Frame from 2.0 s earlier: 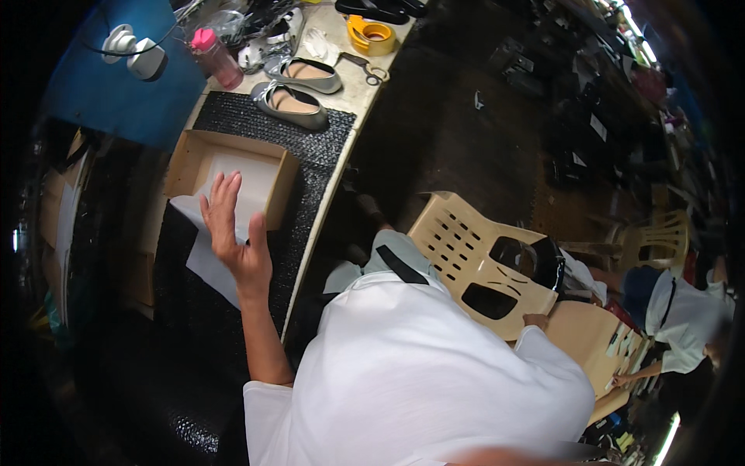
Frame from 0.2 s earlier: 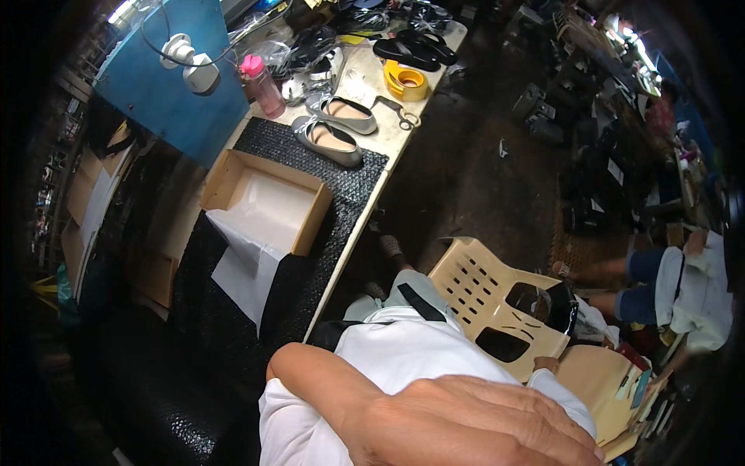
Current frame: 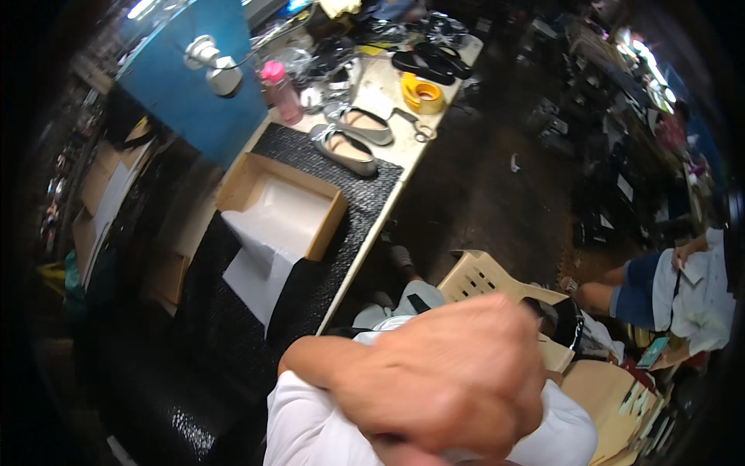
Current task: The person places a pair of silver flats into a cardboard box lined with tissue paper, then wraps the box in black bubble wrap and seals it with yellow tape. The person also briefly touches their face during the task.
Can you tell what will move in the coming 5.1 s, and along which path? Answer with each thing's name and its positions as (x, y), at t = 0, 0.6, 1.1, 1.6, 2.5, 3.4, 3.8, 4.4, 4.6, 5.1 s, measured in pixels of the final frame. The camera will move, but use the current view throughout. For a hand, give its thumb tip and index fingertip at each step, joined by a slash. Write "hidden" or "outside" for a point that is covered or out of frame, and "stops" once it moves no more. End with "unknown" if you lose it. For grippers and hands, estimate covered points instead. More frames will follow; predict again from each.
left hand: outside/(520, 446) outside/(485, 420) (371, 290)/(369, 297) (303, 326)/(303, 322) (303, 302)/(307, 297) (324, 270)/(293, 239) (316, 271)/(295, 245) (318, 269)/(298, 245) (318, 269)/(298, 245) (322, 265)/(296, 239)
right hand: (521, 359)/(528, 358) (520, 348)/(526, 347) (542, 378)/(549, 377) (427, 282)/(435, 275) (378, 220)/(376, 208) (382, 222)/(371, 203) (381, 219)/(370, 205) (376, 218)/(371, 208) stops

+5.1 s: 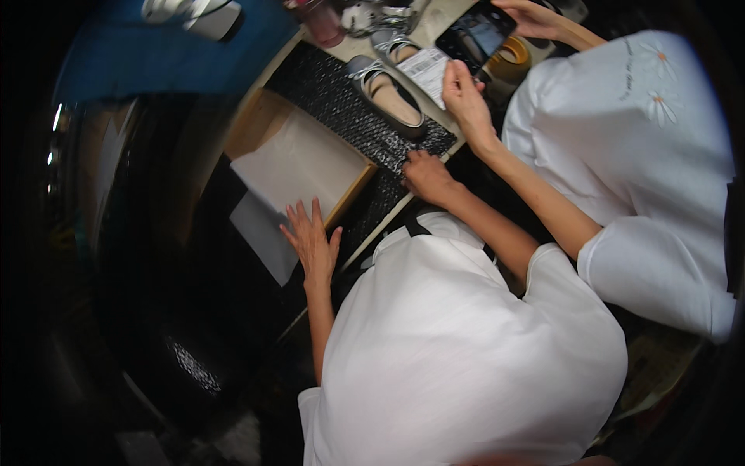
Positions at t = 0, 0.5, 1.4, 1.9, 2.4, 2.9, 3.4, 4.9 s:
silver flat shoe: (387, 98) (381, 88) (295, 182) hidden hidden hidden hidden hidden
silver flat shoe: (402, 55) (402, 55) (402, 55) (402, 55) (402, 55) (408, 63) (315, 65) (276, 150)
white tissue paper: (291, 189) (291, 189) (284, 212) (309, 161) (302, 161) (319, 154) (326, 149) (375, 163)
cardboard shoe box: (300, 160) (300, 160) (300, 160) (300, 160) (300, 160) (300, 160) (300, 160) (279, 164)
white shipping label: (426, 75) (426, 75) (426, 75) (426, 75) (455, 64) (451, 40) stops
left hand: (339, 229)/(314, 199) (341, 248)/(339, 241) (279, 229)/(283, 217) (328, 161)/(303, 148) (337, 155)/(312, 134) (335, 150)/(326, 140) (306, 177)/(279, 163) (173, 239)/(166, 232)
right hand: (407, 179)/(410, 169) (387, 112)/(391, 103) (304, 192)/(309, 179) (426, 121)/(437, 108) (474, 78)/(477, 77) (429, 96)/(457, 71) (331, 49)/(336, 1) (304, 159)/(288, 133)

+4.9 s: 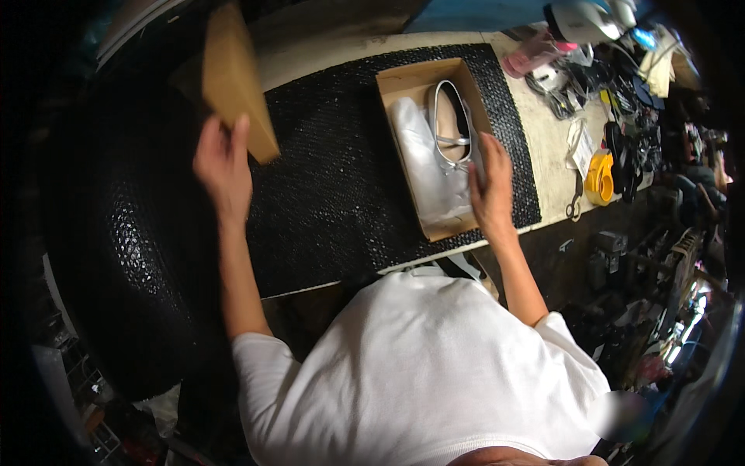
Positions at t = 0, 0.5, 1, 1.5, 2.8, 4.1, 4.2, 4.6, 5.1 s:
cardboard shoe box: (439, 147) (473, 100) (470, 214) (453, 171) (445, 152) (450, 159) (451, 159) (450, 188) (450, 188)
cardboard box lid: (236, 84) (438, 173) (447, 115) (450, 146) (449, 143) (452, 149) (453, 150) (460, 176) (460, 176)
metal scissors: (576, 197) (576, 197) (576, 197) (576, 197) hidden (583, 192) (578, 192) (574, 198) (420, 320)
left hand: (245, 127)/(236, 110) (472, 300)/(469, 282) (458, 225)/(409, 179) (442, 207)/(430, 191) (363, 69)/(374, 79) (422, 151)/(394, 138) (423, 148)/(389, 133) (354, 236)/(349, 231) (304, 252)/(308, 247)
right hand: (472, 167)/(482, 136) (483, 140)/(466, 124) (487, 85)/(476, 68) (471, 148)/(480, 111) (400, 66)/(415, 52) (566, 198)/(572, 193) (571, 205)/(576, 204) (559, 205)/(566, 211) (420, 318)/(425, 314)

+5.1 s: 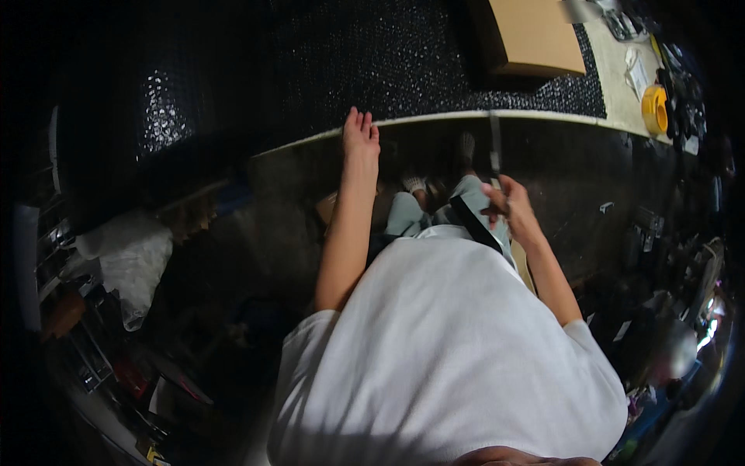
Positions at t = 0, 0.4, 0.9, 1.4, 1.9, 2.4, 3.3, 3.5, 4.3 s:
cardboard shoe box: (524, 47) (524, 47) (524, 47) (524, 47) (524, 47) (510, 16) (454, 6) (438, 13) (461, 29)
cardboard box lid: (534, 33) (534, 33) (534, 33) (534, 33) (534, 33) (518, 9) outside (440, 4) (457, 17)
metal scissors: (496, 163) (387, 185) (384, 153) (394, 170) (621, 120) (636, 85) (636, 85) (636, 85) (617, 84)
black bubble wrap sheet: (431, 58) (431, 58) (431, 58) (431, 58) (431, 58) (412, 52) (428, 76) (440, 39) (481, 61)
left hand: (350, 107)/(354, 108) (353, 102)/(354, 108) (361, 112)/(361, 118) (361, 116)/(360, 120) (457, 30)/(451, 39) (490, 10)/(469, 15) (450, 8)/(436, 13) (458, 9)/(432, 15) (501, 24)/(446, 9)
right hand: (485, 184)/(488, 189) (386, 190)/(403, 204) (368, 165)/(381, 179) (389, 180)/(403, 188) (590, 129)/(602, 144) (593, 93)/(603, 95) (543, 67)/(540, 45) (509, 88)/(499, 61) (612, 105)/(619, 103)

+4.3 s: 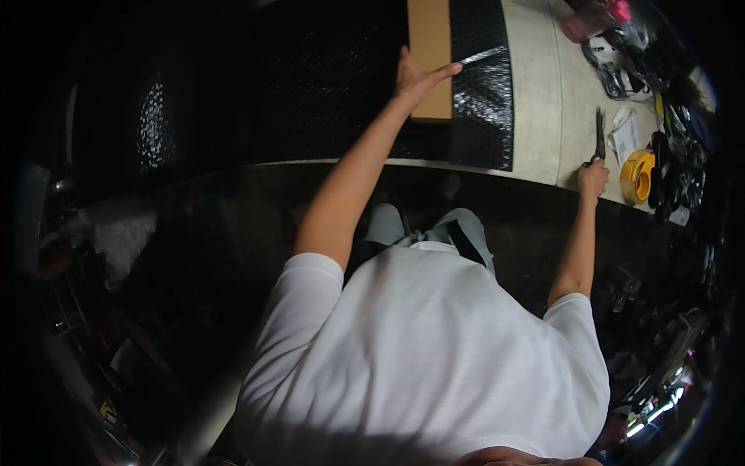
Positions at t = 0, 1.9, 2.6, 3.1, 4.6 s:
cardboard shoe box: (436, 68) (462, 66) stops
cardboard box lid: (431, 56) (494, 68) stops
metal scissors: (600, 142) (275, 179) (282, 130) outside outside
black bubble wrap sheet: (460, 99) (411, 94) (405, 92) (412, 84) (418, 49)
left hand: (460, 70)/(413, 49) (306, 140)/(310, 142) (309, 153)/(308, 160) (304, 168)/(309, 172) (402, 87)/(377, 65)
right hand: (590, 163)/(599, 162) (284, 184)/(298, 197) (288, 135)/(299, 157) (291, 5)/outside (418, 41)/(431, 42)

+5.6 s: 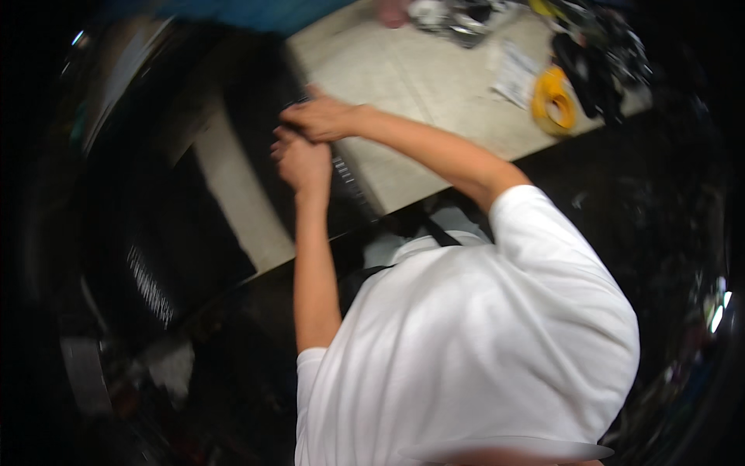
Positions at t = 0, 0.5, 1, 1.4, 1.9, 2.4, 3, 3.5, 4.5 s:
black bubble wrap sheet: (297, 134) (311, 124) (314, 136) (319, 137) (315, 138) (288, 119) (313, 147) (303, 136) (283, 109)
yellow tape dispenser: (554, 101) (553, 98) (436, 111) (282, 123) (414, 216) (334, 148) (302, 158) (337, 196) (440, 133)
left hand: (317, 138)/(276, 132) (342, 177)/(307, 136) (334, 181)/(314, 151) (338, 176)/(316, 149) (298, 155)/(273, 130) (290, 152)/(248, 95) (281, 151)/(263, 117) (289, 161)/(263, 131) (293, 127)/(248, 75)
right hand: (308, 129)/(291, 118) (532, 106)/(555, 92) (450, 80)/(448, 66) (269, 102)/(282, 92) (440, 219)/(434, 191) (352, 150)/(348, 130) (310, 146)/(317, 128) (358, 198)/(358, 168) (410, 144)/(426, 123)

